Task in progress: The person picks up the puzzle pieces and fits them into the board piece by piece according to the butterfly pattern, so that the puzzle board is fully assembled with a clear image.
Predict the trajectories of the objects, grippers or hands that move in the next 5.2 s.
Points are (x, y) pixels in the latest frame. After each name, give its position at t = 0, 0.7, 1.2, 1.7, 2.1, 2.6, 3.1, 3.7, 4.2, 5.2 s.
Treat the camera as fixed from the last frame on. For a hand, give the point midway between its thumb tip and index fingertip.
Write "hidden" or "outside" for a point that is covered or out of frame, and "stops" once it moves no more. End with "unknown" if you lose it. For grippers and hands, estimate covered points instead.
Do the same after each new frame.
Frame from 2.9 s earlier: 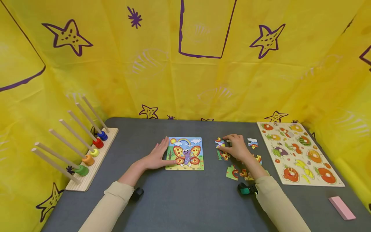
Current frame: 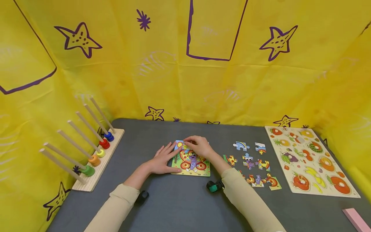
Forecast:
rainbow puzzle piece: (241, 146) (241, 146) (241, 146) (241, 146) (241, 146) (241, 146) (241, 146) (242, 144) (231, 144) (192, 148)
right hand: (182, 144) (182, 155) (181, 155) (182, 155) (187, 151) (229, 143) (241, 145) (241, 145) (233, 142) (196, 145)

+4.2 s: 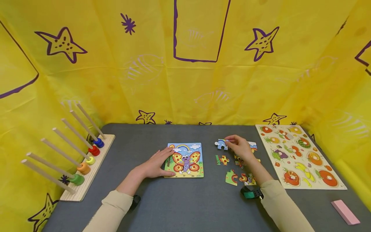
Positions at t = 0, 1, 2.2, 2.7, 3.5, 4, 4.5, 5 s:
rainbow puzzle piece: (222, 144) (184, 149) stops
right hand: (224, 142) (188, 147) (184, 147) (184, 148) (184, 151) (185, 151) (192, 146) (248, 145)

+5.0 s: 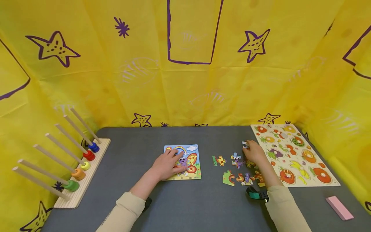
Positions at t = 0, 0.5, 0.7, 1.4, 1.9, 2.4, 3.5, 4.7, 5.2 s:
cloud corner puzzle piece: (246, 145) (243, 147) (243, 148) (215, 146) (193, 150) stops
left hand: (183, 162) (183, 162) (183, 162) (184, 163) (184, 163) (185, 164) (185, 163) (163, 169) (163, 169)
right hand: (244, 145) (241, 145) (242, 148) (215, 143) (195, 147) (192, 149) (189, 152) (220, 161) (219, 162)

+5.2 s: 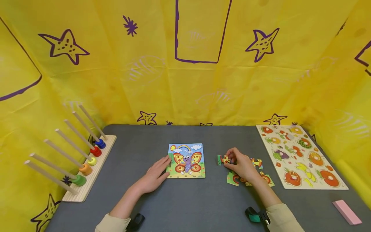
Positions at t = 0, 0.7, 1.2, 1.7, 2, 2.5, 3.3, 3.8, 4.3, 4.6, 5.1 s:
tree and wing puzzle piece: (224, 159) (185, 161) (175, 158) stops
butterfly face puzzle piece: (241, 160) (241, 160) (241, 160) (241, 160) (241, 160) (241, 160) (241, 160) (242, 159) (242, 159) (239, 158) (215, 158)
right hand: (224, 161) (186, 159) (177, 157) (177, 157) (177, 157) (176, 161) (206, 156) (241, 160) (241, 162) (238, 158) (216, 156)

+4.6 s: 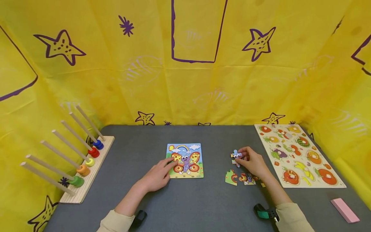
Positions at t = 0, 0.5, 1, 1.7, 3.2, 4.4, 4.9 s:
butterfly face puzzle piece: (237, 157) (214, 158) (185, 160) stops
yellow wing puzzle piece: (254, 162) (254, 162) (254, 162) (254, 162) (254, 162) (246, 159) (209, 156)
left hand: (172, 169) (172, 169) (172, 169) (173, 170) (179, 167) stops
right hand: (236, 157) (214, 156) (187, 157) (184, 157) (191, 156) (248, 157) (209, 154)

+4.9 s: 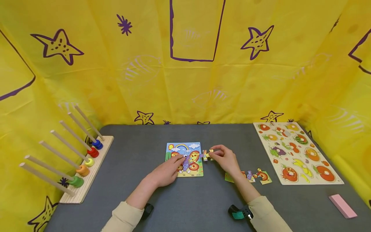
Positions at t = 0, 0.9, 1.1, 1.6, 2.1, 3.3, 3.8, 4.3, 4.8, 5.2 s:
yellow wing puzzle piece: (208, 155) (196, 157) stops
green corner puzzle piece: (229, 178) (229, 178) (229, 178) (229, 178) (229, 178) (225, 172) (194, 167) (173, 167) stops
left hand: (180, 166) (181, 165) (181, 165) (181, 166) (181, 166) (169, 182) stops
right hand: (209, 153) (194, 156) (194, 156) (194, 157) (195, 160) (225, 173) (196, 167) (175, 165) (172, 166) (172, 166)

